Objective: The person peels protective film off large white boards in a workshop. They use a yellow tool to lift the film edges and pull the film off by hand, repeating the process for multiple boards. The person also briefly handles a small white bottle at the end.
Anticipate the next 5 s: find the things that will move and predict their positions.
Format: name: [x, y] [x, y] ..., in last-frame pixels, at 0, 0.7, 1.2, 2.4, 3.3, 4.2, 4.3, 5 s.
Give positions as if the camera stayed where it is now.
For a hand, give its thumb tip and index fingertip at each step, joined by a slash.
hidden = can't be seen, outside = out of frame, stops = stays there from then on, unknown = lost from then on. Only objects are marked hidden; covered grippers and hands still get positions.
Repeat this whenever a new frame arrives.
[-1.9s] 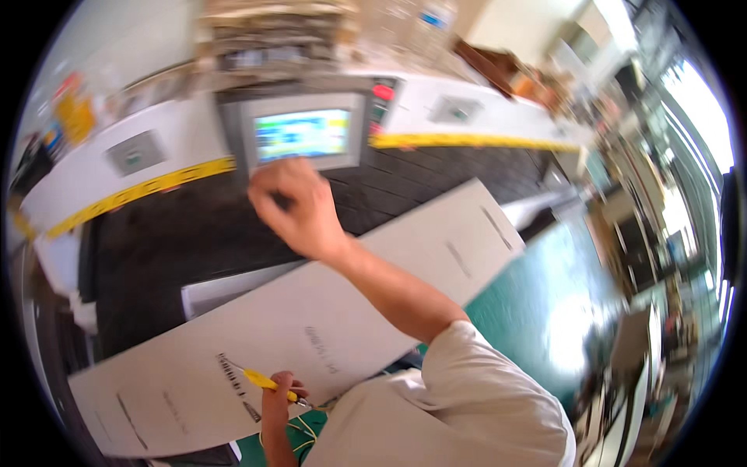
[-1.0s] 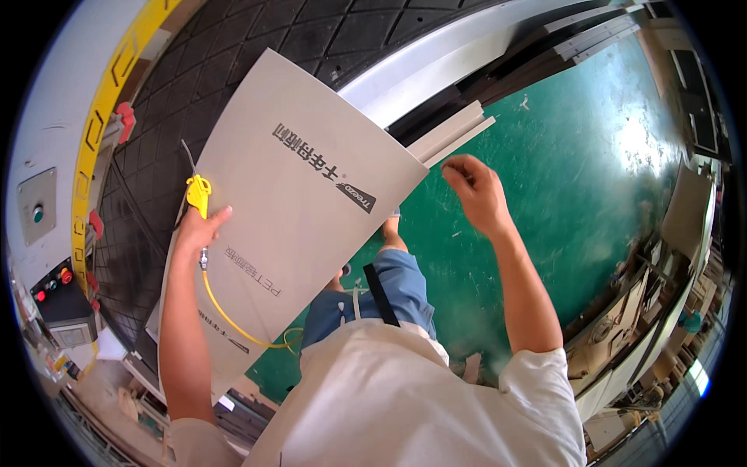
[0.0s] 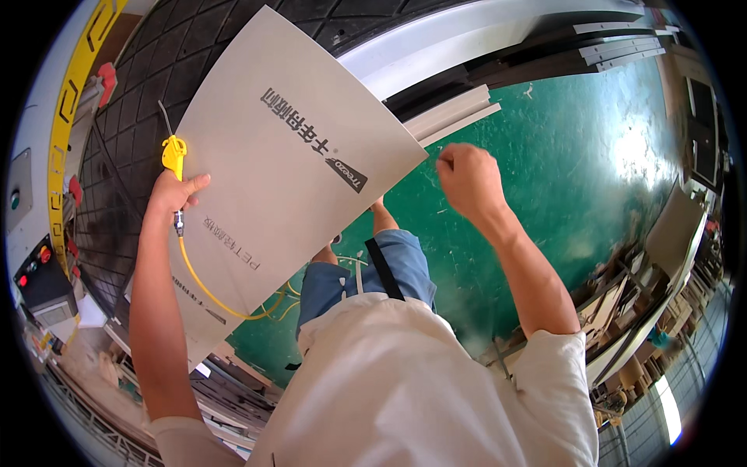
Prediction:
yellow air blow gun with hose: [174, 153] [174, 154] [176, 152] [214, 350] [170, 348] [187, 332] [189, 331] [226, 374]
long white printed board: [218, 271] [217, 272] [217, 269] [177, 334] [177, 334] [185, 318] stops
left hand: [207, 179]/[192, 180] [207, 178]/[190, 182] [210, 179]/[192, 176] [216, 352]/[221, 351] [186, 357]/[192, 352] [210, 349]/[188, 344] [210, 350]/[188, 344] [202, 351]/[188, 345]
right hand: [439, 164]/[442, 161] [437, 146]/[436, 142] [444, 192]/[444, 192] unknown

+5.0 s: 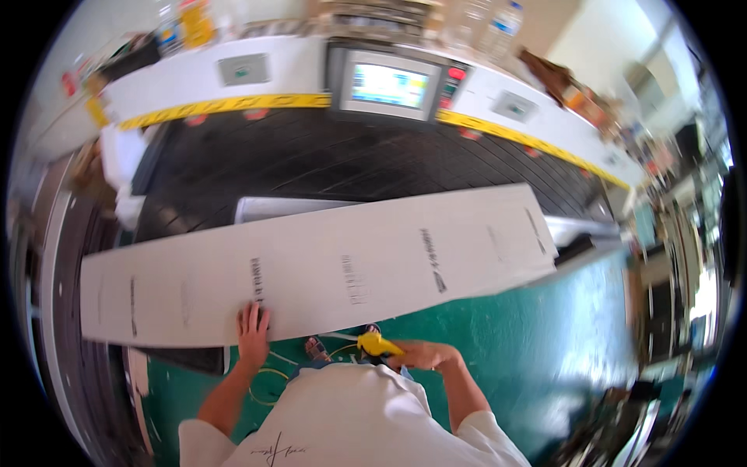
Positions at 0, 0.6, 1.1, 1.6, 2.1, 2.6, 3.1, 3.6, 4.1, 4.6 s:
yellow air blow gun with hose: [375, 344] [416, 366] [556, 271] [413, 267] [392, 246] [394, 297] [398, 292] [440, 258] [481, 288] [418, 216]
long white printed board: [298, 278] [301, 274] [338, 189] [280, 194] [259, 195] [287, 188] [305, 181] [314, 186] [301, 282] [318, 300]
left hand: [261, 334]/[266, 310] [251, 322]/[267, 299] [217, 210]/[232, 192] [255, 173]/[242, 149] [237, 175]/[214, 150] [233, 179]/[209, 153] [206, 157]/[203, 159] [139, 186]/[137, 199] [224, 329]/[226, 316] [256, 343]/[263, 337]
right hand: [388, 361]/[384, 346] [434, 388]/[418, 369] [541, 277]/[541, 278] [423, 292]/[400, 276] [397, 270]/[384, 256] [403, 325]/[384, 311] [404, 322]/[389, 311] [428, 265]/[426, 252] [471, 286]/[463, 282] [425, 222]/[425, 220]

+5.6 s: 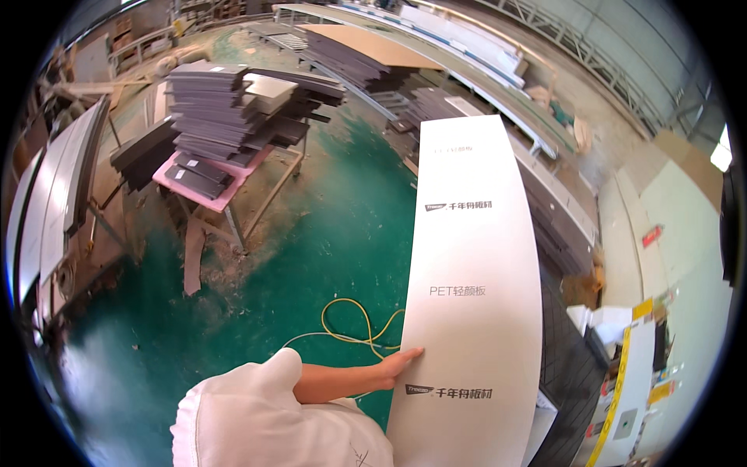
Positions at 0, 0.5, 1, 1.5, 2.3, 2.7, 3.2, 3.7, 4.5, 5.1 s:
yellow air blow gun with hose: hidden hidden hidden hidden [105, 423] [129, 427] [101, 353] [98, 357] [88, 348] [81, 341]
long white printed board: [463, 409] [374, 410] [210, 411] [98, 361] [74, 378] [81, 376] [70, 312] [64, 268] [57, 264] [46, 207]
left hand: [425, 347]/[427, 354] [270, 335]/[296, 333] [120, 348]/[149, 353] [75, 331]/[95, 341] [53, 349]/[61, 354] [62, 362]/[66, 367] [52, 305]/[58, 307] [61, 315]/[68, 325] [62, 330]/[67, 339] [54, 325]/[56, 317]
right hand: [462, 432]/[464, 437] [370, 428]/[381, 428] [314, 466]/[330, 466] [147, 441]/[160, 446] [91, 393]/[104, 401] [123, 430]/[133, 442] [97, 351]/[103, 357] [96, 361]/[100, 361] [98, 414]/[105, 417] [78, 335]/[82, 333]

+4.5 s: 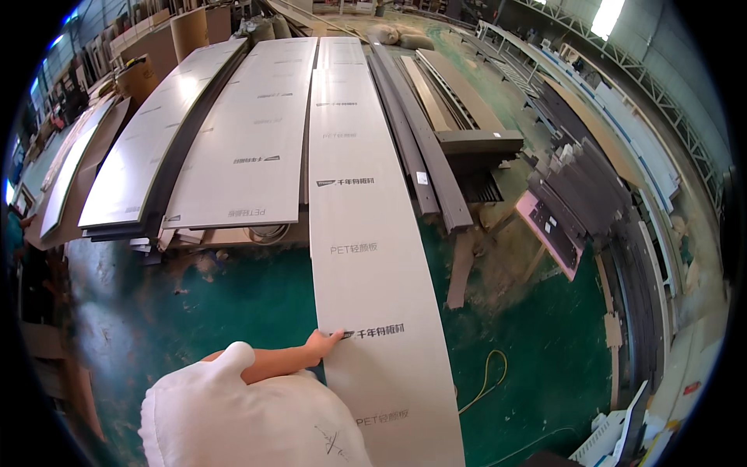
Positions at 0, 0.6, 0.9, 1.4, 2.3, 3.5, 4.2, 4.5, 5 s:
yellow air blow gun with hose: [443, 376] [419, 364] [396, 298] [459, 358] [531, 419] [658, 349] [667, 378] [669, 371] [671, 366]
long white printed board: [364, 228] [355, 127] [347, 99] [368, 91] hidden hidden hidden hidden hidden
left hand: [343, 331]/[327, 334] [345, 327]/[330, 305] [335, 303]/[347, 268] [325, 267]/[333, 234] [489, 326]/[481, 327] [605, 325]/[604, 326] [635, 334]/[633, 334] [651, 332]/[650, 330] [661, 341]/[661, 336]
right hand: [423, 455]/[422, 453] [409, 354]/[402, 346] [375, 292]/[377, 289] [432, 419]/[430, 421] [534, 407]/[527, 408] [659, 352]/[657, 346] [667, 380]/[665, 377] [669, 372]/[667, 371] [672, 367]/[670, 368]

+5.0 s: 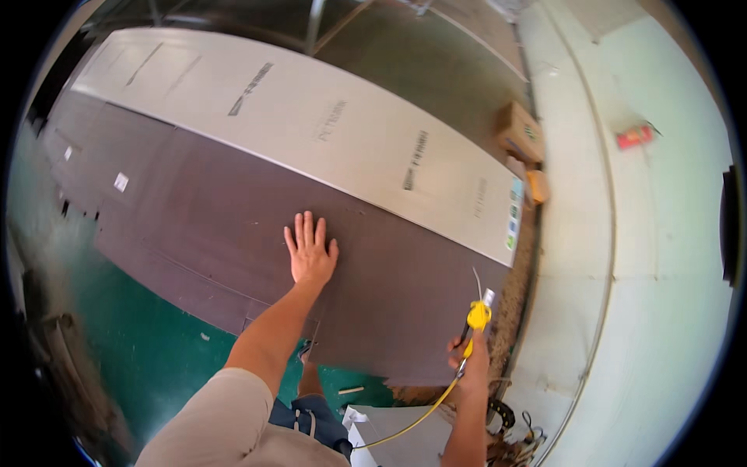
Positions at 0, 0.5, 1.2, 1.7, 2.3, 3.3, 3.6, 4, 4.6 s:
yellow air blow gun with hose: [477, 316] [427, 101] [409, 130] [391, 226] [398, 431] outside outside outside outside
long white printed board with colored badges: [292, 107] [265, 104] [245, 131] [235, 215] [231, 298] [158, 376] [160, 412] [188, 450] outside
left hand: [333, 241]/[321, 219] [335, 244]/[321, 221] [323, 238]/[298, 218] [252, 334]/[247, 329] [199, 331]/[211, 331] [139, 379]/[156, 376] [147, 409]/[163, 406] [171, 443]/[182, 436] outside
right hand: [479, 329]/[467, 334] [418, 113]/[423, 108] [403, 139]/[413, 141] [385, 235]/[394, 239] [386, 431]/[397, 433] outside outside outside outside

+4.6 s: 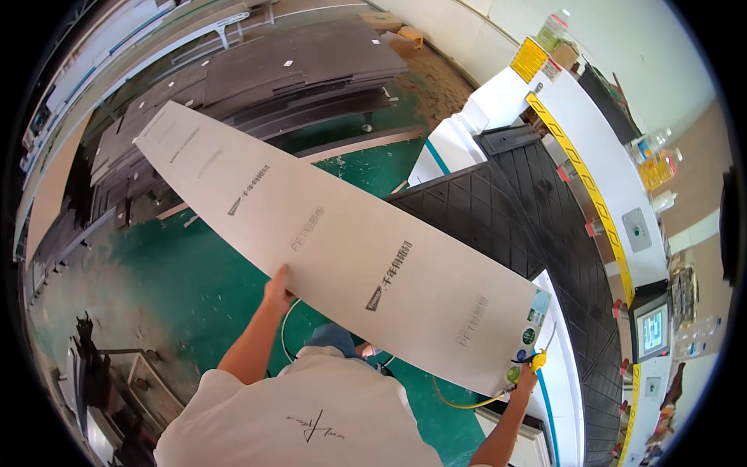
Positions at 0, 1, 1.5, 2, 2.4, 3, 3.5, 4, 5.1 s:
yellow air blow gun with hose: [537, 362] [540, 445] [557, 463] outside outside outside outside outside [538, 424]
long white printed board with colored badges: [307, 229] [403, 329] [492, 378] [541, 395] [540, 387] [550, 396] [550, 395] [550, 396] [507, 324]
left hand: [283, 264]/[291, 271] [325, 317]/[330, 317] [427, 374]/[428, 371] [491, 393]/[487, 389] [519, 412]/[511, 412] [529, 426]/[516, 429] [529, 427]/[513, 429] [525, 431]/[511, 434] [462, 358]/[458, 364]
right hand: [527, 361]/[528, 358] [528, 445]/[525, 445] [551, 464]/[548, 465] outside outside outside outside outside [550, 427]/[536, 437]

